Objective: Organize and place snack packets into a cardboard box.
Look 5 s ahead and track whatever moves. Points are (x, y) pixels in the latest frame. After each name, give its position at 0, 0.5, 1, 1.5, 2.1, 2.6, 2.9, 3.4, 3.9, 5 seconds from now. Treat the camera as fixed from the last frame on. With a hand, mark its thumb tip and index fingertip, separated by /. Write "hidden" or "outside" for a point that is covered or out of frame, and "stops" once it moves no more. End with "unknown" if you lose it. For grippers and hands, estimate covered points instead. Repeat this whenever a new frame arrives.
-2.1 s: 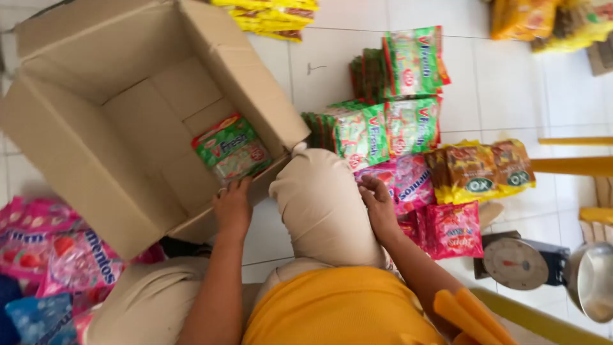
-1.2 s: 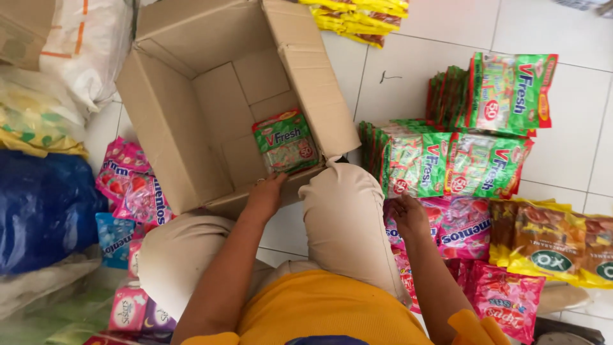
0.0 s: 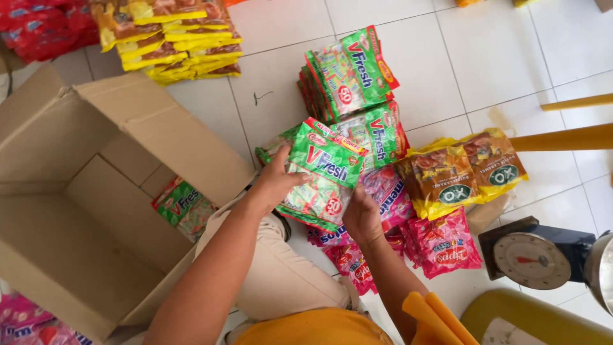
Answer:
green VFresh candy packets: (321, 177) (306, 171) (308, 168) (337, 144) (160, 173) (182, 205) (201, 208) (180, 228) (172, 214) (172, 214)
green VFresh candy packet: (374, 134) (369, 141) (359, 173) hidden hidden hidden hidden hidden hidden hidden
green VFresh candy packets: (351, 72) (351, 72) (351, 72) (351, 72) (351, 72) (351, 72) (351, 72) (351, 72) (351, 72) (342, 102)
left hand: (310, 178)/(303, 149) (298, 168)/(294, 152) (288, 153)/(293, 153) (319, 177)/(308, 144) (110, 220)/(98, 201) (145, 230)/(140, 220) (177, 235)/(163, 228) (138, 226)/(132, 221) (199, 202)/(199, 192) (276, 181)/(275, 179)
right hand: (358, 188)/(345, 174) (369, 162)/(362, 166) (364, 199)/(369, 177) (329, 201)/(352, 170) (149, 226)/(130, 190) (154, 238)/(136, 211) (192, 229)/(183, 208) (143, 225)/(135, 216) (239, 206)/(239, 201) (326, 151)/(323, 149)

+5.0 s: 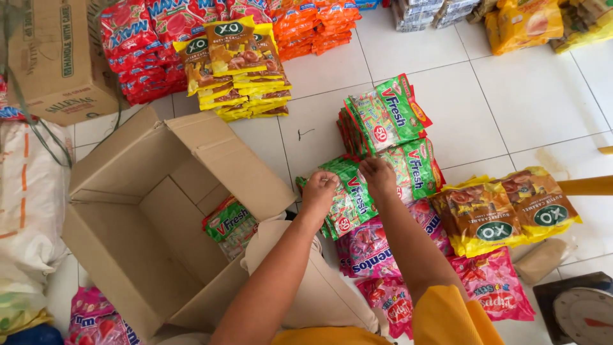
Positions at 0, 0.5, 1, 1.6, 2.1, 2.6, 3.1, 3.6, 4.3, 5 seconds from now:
green VFresh candy packets: (388, 115) (388, 127) (383, 170) (347, 181) (340, 185) (360, 179) (359, 178) (262, 182) (223, 236) (220, 242)
green VFresh candy packet: hidden hidden (392, 110) (394, 118) (407, 137) hidden hidden hidden hidden hidden
left hand: (337, 177)/(335, 177) (337, 177)/(335, 176) (337, 171)/(328, 168) (338, 184)/(333, 174) (324, 170)/(327, 172) (325, 161)/(337, 159) (349, 180)/(344, 164) (255, 202)/(252, 181) (226, 243)/(223, 233) (203, 240)/(205, 235)
right hand: (377, 156)/(374, 155) (385, 155)/(383, 155) (392, 189)/(395, 176) (392, 143)/(387, 147) (412, 158)/(406, 154) (386, 197)/(387, 174) (377, 202)/(377, 175) (290, 198)/(293, 185) (242, 240)/(227, 212) (215, 223)/(207, 216)

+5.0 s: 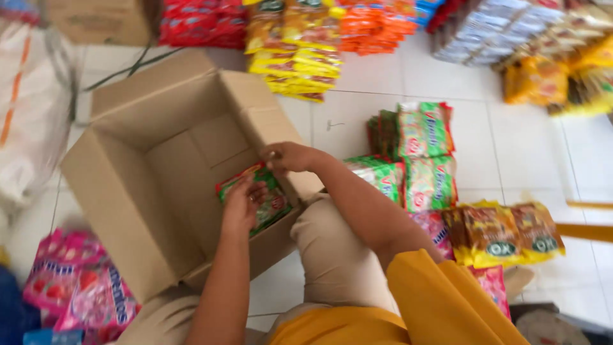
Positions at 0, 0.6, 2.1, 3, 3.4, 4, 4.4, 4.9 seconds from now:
green VFresh candy packets: (375, 179) (380, 178) (401, 176) (380, 173) (373, 175) (407, 179) (430, 170) (268, 152)
green VFresh candy packet: (430, 183) (430, 183) (430, 183) (416, 173) (411, 178) hidden hidden hidden
left hand: (250, 181)/(251, 177) (420, 178)/(419, 176) (416, 181)/(410, 170) (397, 171)/(391, 154) (385, 156)/(378, 160) (413, 179)/(406, 163) (416, 173)/(414, 157) (241, 171)/(239, 161)
right hand: (273, 167)/(263, 157) (380, 198)/(380, 193) (422, 202)/(407, 184) (419, 193)/(420, 194) (428, 195)/(427, 192) (423, 206)/(426, 200) (441, 200)/(444, 199) (290, 188)/(278, 160)

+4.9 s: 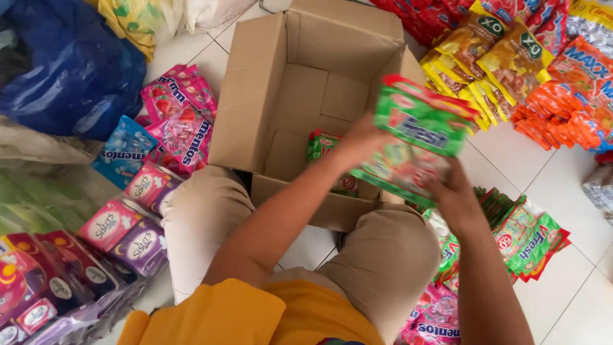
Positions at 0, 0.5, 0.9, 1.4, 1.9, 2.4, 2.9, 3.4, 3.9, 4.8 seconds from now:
green VFresh candy packets: (414, 142) (298, 146) (294, 144) (287, 146) (288, 145) (272, 144) stops
green VFresh candy packets: hidden hidden hidden hidden hidden (419, 228) (419, 228) (422, 225) (413, 221) (443, 232)
left hand: (397, 140)/(395, 131) (281, 136)/(279, 132) (277, 138)/(264, 122) (284, 135)/(282, 125) (295, 148)/(299, 131) (296, 107)/(295, 110) (389, 140)/(389, 142) (459, 246)/(462, 235) (454, 228)/(458, 221) (485, 230)/(469, 227)
right hand: (426, 183)/(432, 154) (302, 150)/(303, 136) (292, 162)/(287, 148) (308, 162)/(301, 158) (307, 164)/(301, 147) (314, 151)/(316, 138) (396, 179)/(396, 170) (424, 244)/(426, 239) (403, 246)/(401, 253) (454, 270)/(459, 266)

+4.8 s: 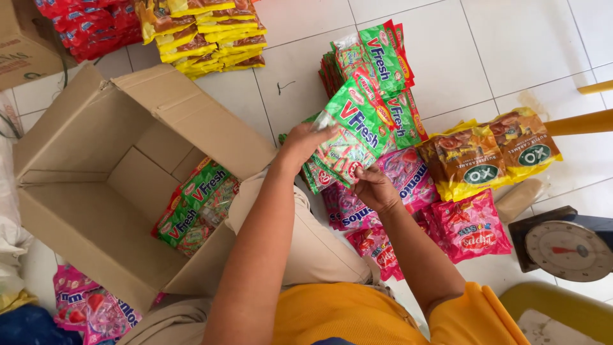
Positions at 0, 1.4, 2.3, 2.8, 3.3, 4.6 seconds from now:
green VFresh candy packets: (351, 131) (343, 146) (332, 120) (156, 185) (163, 230) (169, 227)
left hand: (333, 128)/(330, 133) (308, 142)/(303, 131) (289, 154)/(271, 135) (134, 229)/(107, 226) (146, 256)/(131, 260) (183, 230)/(188, 227)
right hand: (359, 171)/(361, 163) (357, 183)/(346, 162) (338, 174)/(332, 135) (173, 227)/(165, 189) (190, 236)/(179, 219) (199, 231)/(197, 225)

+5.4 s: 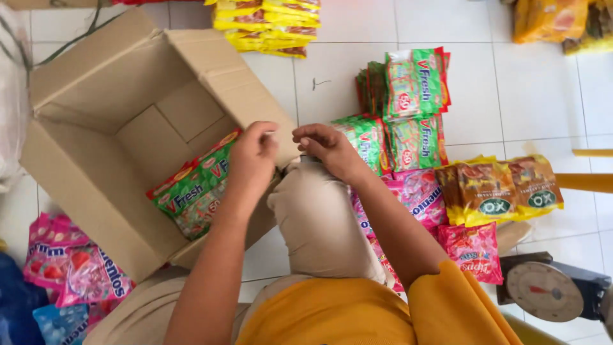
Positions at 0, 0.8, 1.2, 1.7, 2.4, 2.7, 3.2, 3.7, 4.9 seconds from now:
green VFresh candy packets: (362, 144) (361, 142) (357, 144) (360, 160) (381, 162) (366, 151) (362, 135) (359, 146) (391, 125)
green VFresh candy packet: (417, 142) (417, 142) (417, 142) (417, 142) (417, 142) (417, 142) (407, 133) (401, 145) hidden
left hand: (274, 137)/(275, 127) (369, 140)/(366, 135) (358, 143)/(336, 118) (356, 139)/(339, 121) (376, 145)/(339, 116) (380, 151)/(379, 145) (364, 138)/(362, 125) (351, 124)/(342, 124) (361, 128)/(346, 105)
right hand: (302, 145)/(295, 137) (341, 179)/(333, 181) (360, 171)/(357, 166) (374, 173)/(380, 176) (408, 163)/(402, 150) (402, 155)/(384, 154) (393, 149)/(388, 149) (404, 179)/(405, 163) (391, 158)/(408, 133)

